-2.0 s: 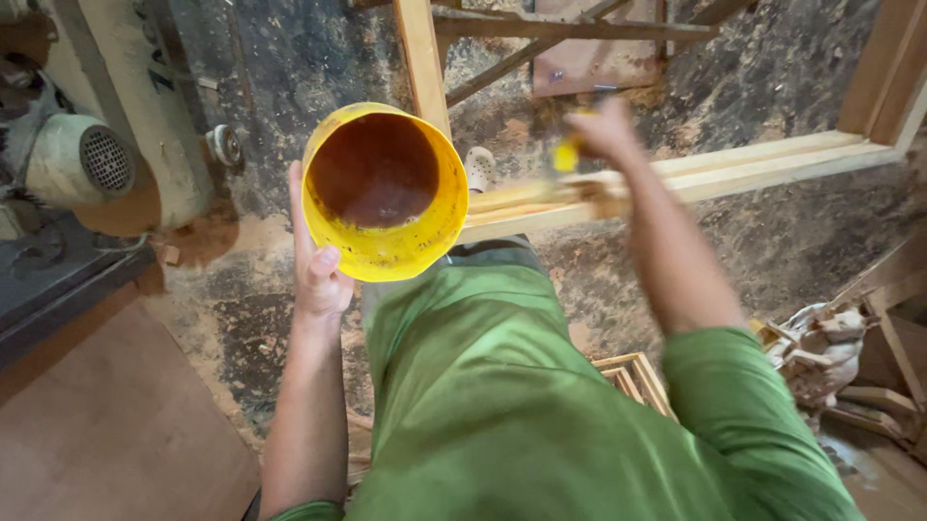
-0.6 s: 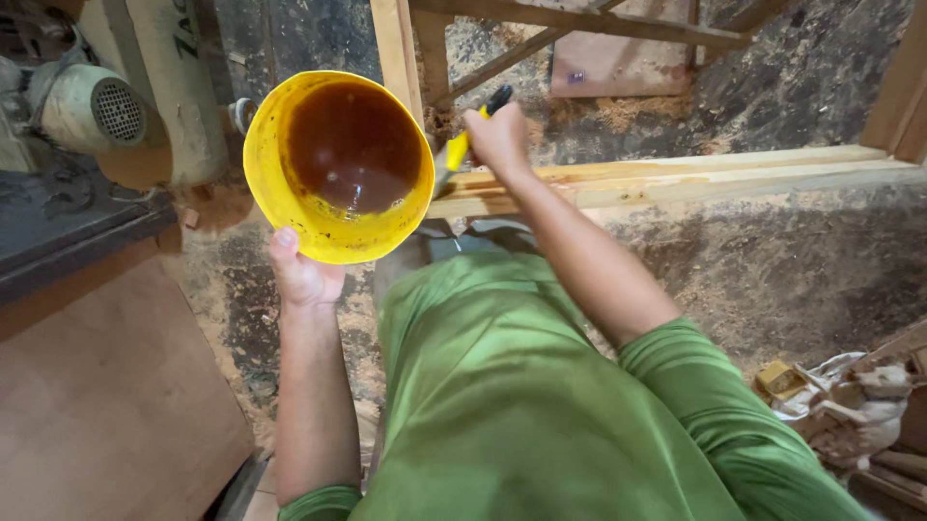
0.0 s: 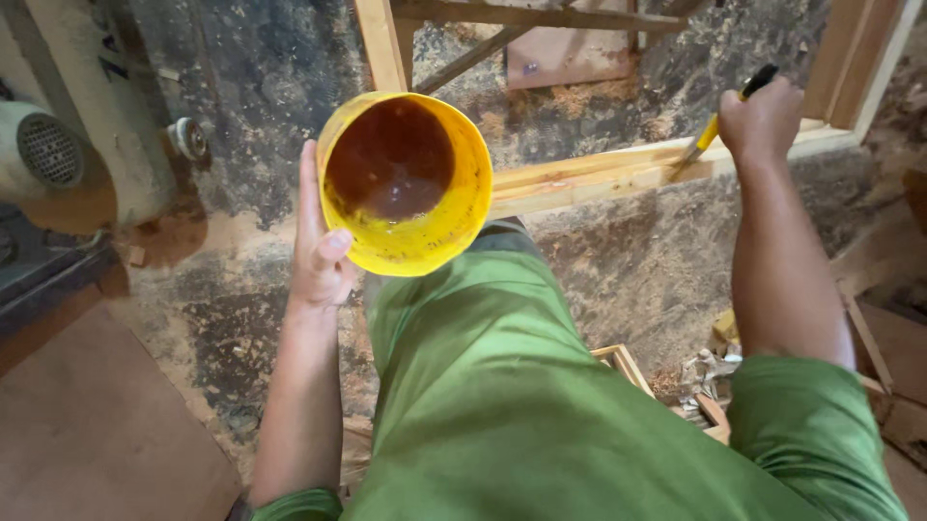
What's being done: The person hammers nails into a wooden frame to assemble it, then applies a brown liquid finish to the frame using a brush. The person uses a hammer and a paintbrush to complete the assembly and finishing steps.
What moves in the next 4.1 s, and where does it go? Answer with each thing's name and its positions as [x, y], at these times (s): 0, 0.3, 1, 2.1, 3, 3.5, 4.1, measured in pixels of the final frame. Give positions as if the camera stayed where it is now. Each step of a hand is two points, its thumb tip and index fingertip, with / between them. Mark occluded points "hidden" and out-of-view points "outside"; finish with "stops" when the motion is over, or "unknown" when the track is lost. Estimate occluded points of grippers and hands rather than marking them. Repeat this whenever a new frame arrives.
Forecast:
yellow plastic tub: [404, 184] [445, 173] [588, 121] [677, 93] [717, 104] [721, 83] [712, 91]
yellow paintbrush with black handle tip: [711, 132] [553, 153] [750, 92] [824, 97] [781, 119] [845, 114] [836, 89]
left hand: [345, 236]/[315, 142] [388, 218]/[356, 121] [550, 162]/[545, 120] [670, 115]/[602, 49] [705, 128]/[655, 51] [716, 103]/[648, 47] [715, 112]/[631, 65]
right hand: [740, 104]/[749, 108] [570, 125]/[585, 129] [772, 61]/[779, 66] [842, 97]/[852, 97] [794, 111]/[798, 117] [886, 93]/[891, 101] [831, 86]/[837, 92]

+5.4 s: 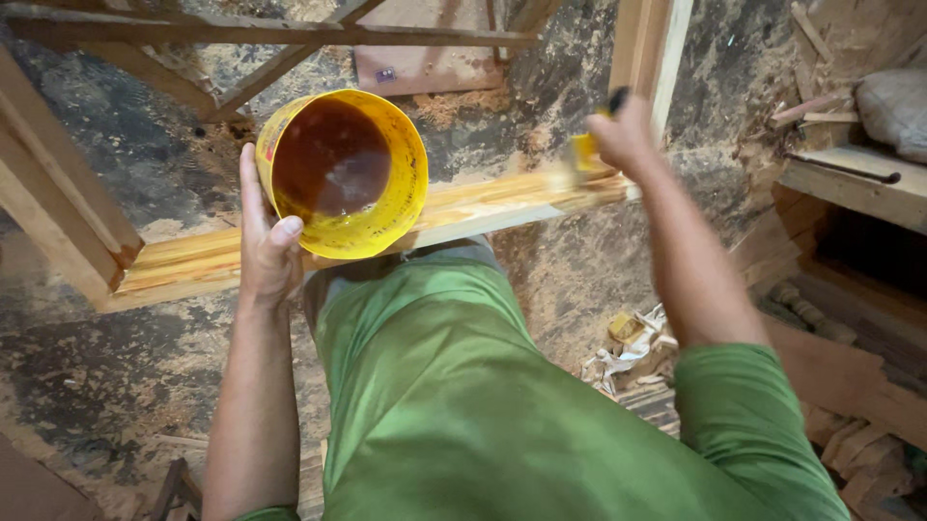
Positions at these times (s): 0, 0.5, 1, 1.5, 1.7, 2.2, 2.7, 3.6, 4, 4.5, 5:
yellow plastic tub: [342, 174] [333, 177] [344, 182] [346, 187] [360, 196] [427, 236] [288, 256] [287, 325] [320, 319] [322, 308] [261, 317]
yellow paintbrush with black handle tip: [589, 145] [451, 171] [527, 182] [663, 174] [698, 197] [651, 231] [495, 260] [635, 161] [623, 154] [664, 114] [640, 199]
left hand: [300, 223]/[254, 142] [288, 229]/[244, 147] [293, 233]/[253, 149] [297, 240]/[257, 154] [313, 247]/[272, 159] [390, 295]/[368, 194] [229, 326]/[247, 272] [232, 409]/[225, 314] [282, 395]/[283, 320] [282, 385]/[292, 318] [212, 400]/[230, 334]
right hand: [594, 123]/[600, 119] [457, 140]/[467, 149] [536, 159]/[535, 164] [686, 164]/[685, 171] [704, 197]/[705, 205] [657, 237]/[655, 240] [485, 280]/[496, 271] [630, 156]/[638, 158] [634, 142]/[640, 153] [646, 111]/[656, 112] [633, 196]/[645, 207]

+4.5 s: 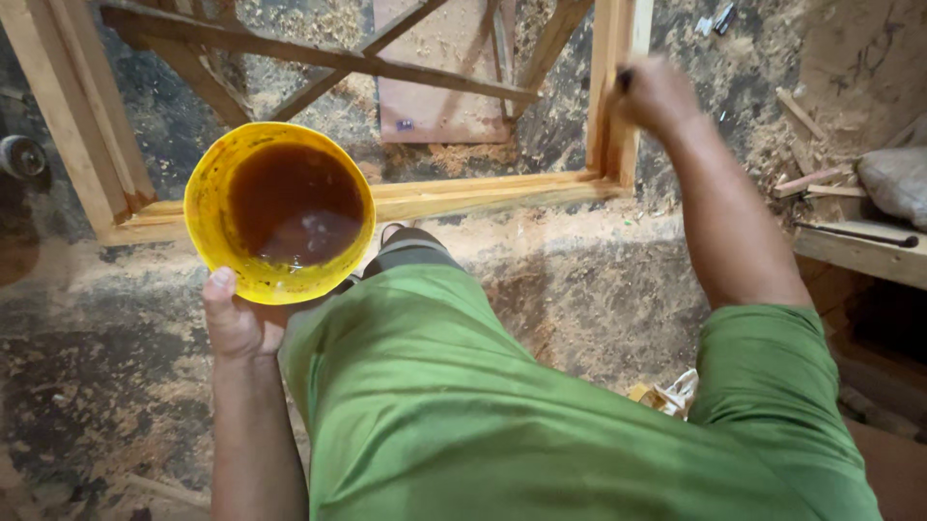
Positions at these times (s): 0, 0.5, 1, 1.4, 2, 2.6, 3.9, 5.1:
yellow plastic tub: [280, 213] [220, 216] outside outside outside outside outside [109, 370]
yellow paintbrush with black handle tip: [623, 95] [604, 166] [213, 242] [184, 253] [134, 263] [263, 233] [235, 299] [163, 386]
left hand: [223, 272]/[250, 223] [153, 280]/[189, 233] outside outside outside outside outside [92, 400]/[32, 354]
right hand: [606, 93]/[616, 95] [597, 164]/[609, 174] [214, 270]/[211, 247] [201, 264]/[195, 260] [144, 282]/[160, 277] [258, 237]/[265, 243] [238, 310]/[242, 311] [176, 399]/[194, 378]

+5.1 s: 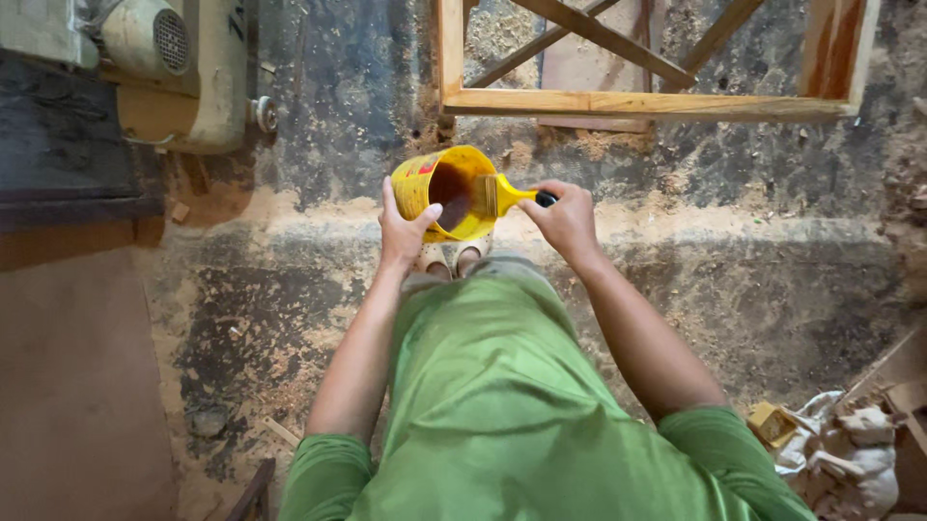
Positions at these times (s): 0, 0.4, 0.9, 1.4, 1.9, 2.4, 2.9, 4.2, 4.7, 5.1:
yellow plastic tub: [446, 194] [442, 206] [427, 205] [390, 232] [364, 253] [359, 256] [382, 244] [549, 238] [577, 226] [605, 217]
yellow paintbrush with black handle tip: [508, 194] [508, 217] [523, 152] [494, 166] [540, 175] [443, 168] [562, 160] [801, 163] [737, 156] [811, 159]
left hand: [438, 212]/[388, 178] [425, 219]/[391, 181] [400, 217]/[380, 186] [359, 254]/[358, 223] [331, 280]/[336, 253] [325, 283]/[337, 259] [350, 268]/[358, 242] [528, 261]/[530, 241] [548, 246]/[562, 239] [581, 231]/[586, 217]
right hand: [521, 204]/[532, 191] [535, 229]/[539, 231] [531, 173]/[533, 166] [484, 180]/[486, 182] [524, 188]/[528, 181] [446, 194]/[450, 189] [552, 178]/[556, 172] [775, 174]/[779, 173] [733, 180]/[733, 175] [793, 172]/[792, 172]

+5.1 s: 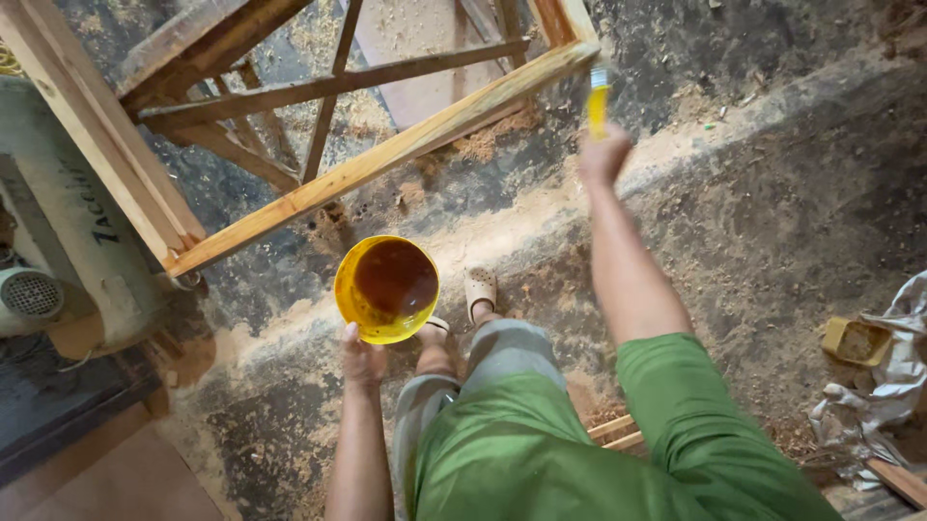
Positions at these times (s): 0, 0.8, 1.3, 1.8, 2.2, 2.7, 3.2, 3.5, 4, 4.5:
yellow plastic tub: [387, 289] [388, 295] [357, 315] [304, 360] [222, 410] [84, 479] [51, 416] outside outside outside
yellow paintbrush with black handle tip: [598, 106] [590, 135] [406, 222] [538, 137] [324, 240] [215, 309] [124, 311] [43, 246] [3, 128] outside
left hand: [353, 324]/[368, 299] [352, 331]/[368, 310] [324, 358]/[341, 327] [282, 411]/[294, 377] [207, 463]/[213, 422] outside/[63, 487] [24, 466]/[34, 428] outside outside outside
right hand: [587, 130]/[587, 129] [580, 165]/[583, 153] [426, 235]/[430, 231] [529, 158]/[530, 152] [320, 260]/[330, 258] [227, 323]/[223, 308] [157, 328]/[133, 301] [50, 267]/[54, 258] [21, 133]/[20, 123] outside

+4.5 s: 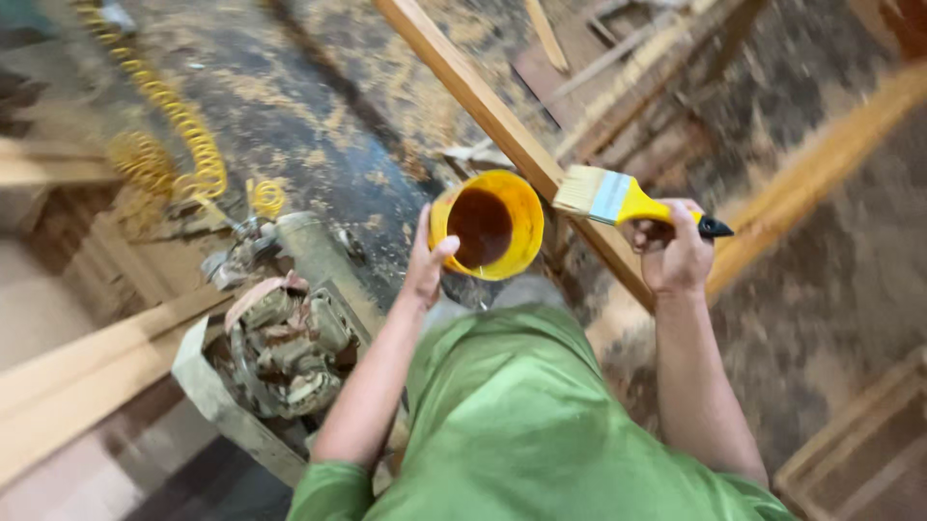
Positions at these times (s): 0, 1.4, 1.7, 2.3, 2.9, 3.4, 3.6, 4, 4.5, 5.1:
yellow plastic tub: [487, 224] [576, 132] [581, 89] outside outside outside outside outside [587, 30] [590, 41]
yellow paintbrush with black handle tip: [634, 203] [677, 286] [726, 320] [610, 214] [492, 65] [580, 155] [526, 88] [614, 176] [643, 207] [661, 220]
left hand: [452, 242]/[431, 204] [552, 120]/[528, 88] [557, 64]/[557, 51] outside outside outside outside outside outside outside/[557, 8]
right hand: [678, 206]/[666, 210] [692, 293]/[690, 297] [728, 318]/[721, 321] [621, 222]/[619, 225] [492, 72]/[494, 76] [572, 153]/[571, 167] [524, 91]/[526, 98] [625, 166]/[636, 176] [636, 201]/[642, 208] [654, 207]/[657, 215]

